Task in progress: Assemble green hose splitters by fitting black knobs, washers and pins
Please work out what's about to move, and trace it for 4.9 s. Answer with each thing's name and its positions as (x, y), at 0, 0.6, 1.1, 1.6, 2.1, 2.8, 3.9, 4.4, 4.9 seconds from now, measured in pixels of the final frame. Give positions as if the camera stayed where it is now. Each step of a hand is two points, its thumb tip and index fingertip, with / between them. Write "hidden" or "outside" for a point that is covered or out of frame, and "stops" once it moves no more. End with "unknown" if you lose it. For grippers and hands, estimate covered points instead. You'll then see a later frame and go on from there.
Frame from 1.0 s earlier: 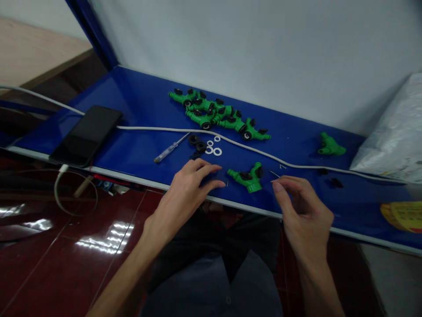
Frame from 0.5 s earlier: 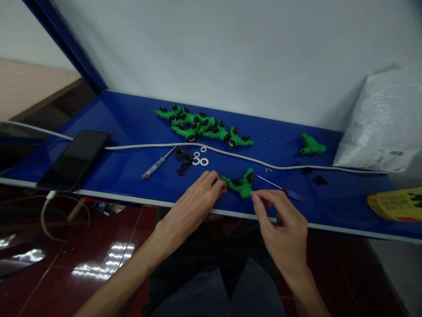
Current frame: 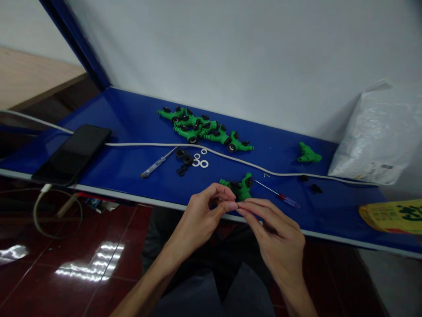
screwdriver with red and clear handle: (279, 195) (279, 195) (279, 195) (279, 195) (279, 195) (279, 195) (279, 187) (278, 186) hidden
small metal screw pin: (237, 205) (236, 184) (236, 184) (235, 184) (235, 185) hidden hidden hidden hidden
left hand: (238, 202)/(234, 200) (238, 191)/(239, 183) (238, 192)/(239, 185) (237, 190)/(238, 184) (239, 192)/(238, 184) (241, 193)/(240, 185) (242, 189)/(244, 187) stops
right hand: (241, 211)/(237, 209) (239, 185)/(237, 182) (244, 189)/(232, 185) (240, 197)/(226, 182) (243, 195)/(232, 180) (281, 198)/(281, 188) (291, 193)/(275, 182) (290, 193)/(274, 183) (268, 177)/(246, 177)

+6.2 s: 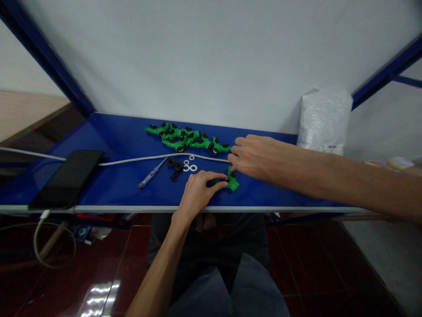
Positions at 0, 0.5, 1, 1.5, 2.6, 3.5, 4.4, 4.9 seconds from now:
right hand: (238, 164)/(235, 168) (240, 168)/(225, 168) (241, 167)/(229, 170) (239, 159)/(230, 164) (227, 170)/(221, 167) (237, 165)/(228, 167) (233, 167)/(219, 170) (229, 165)/(218, 168)

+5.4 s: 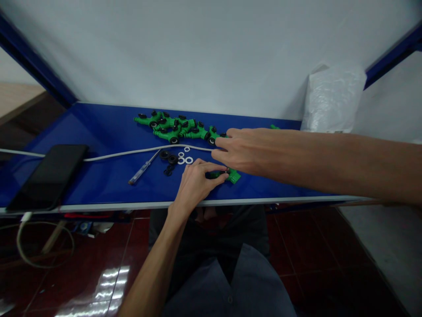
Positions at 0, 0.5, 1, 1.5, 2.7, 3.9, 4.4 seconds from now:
screwdriver with red and clear handle: hidden hidden hidden hidden hidden (236, 161) (256, 171)
right hand: (233, 167)/(220, 166) (230, 161)/(223, 160) (234, 161)/(230, 162) (234, 160)/(230, 162) (239, 156)/(222, 158) (234, 164)/(253, 169) (259, 175)/(255, 169)

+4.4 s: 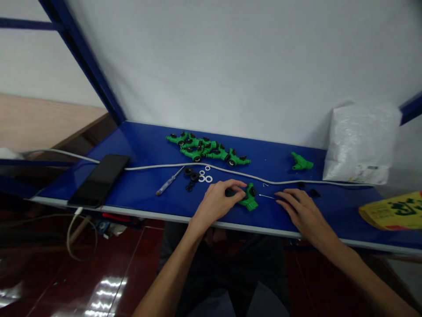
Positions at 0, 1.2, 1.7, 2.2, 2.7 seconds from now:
green Y-shaped hose splitter: (247, 199) (239, 190) (241, 195) (238, 196) (233, 194)
screwdriver with red and clear handle: (276, 198) (286, 198) stops
left hand: (245, 194)/(248, 188) (211, 187)/(207, 187) (236, 189)/(229, 188) (235, 193)/(238, 189) (222, 190)/(223, 186)
right hand: (279, 204)/(274, 196) (234, 194)/(231, 188) (236, 193)/(229, 191) (243, 194)/(233, 195) (239, 194)/(230, 195)

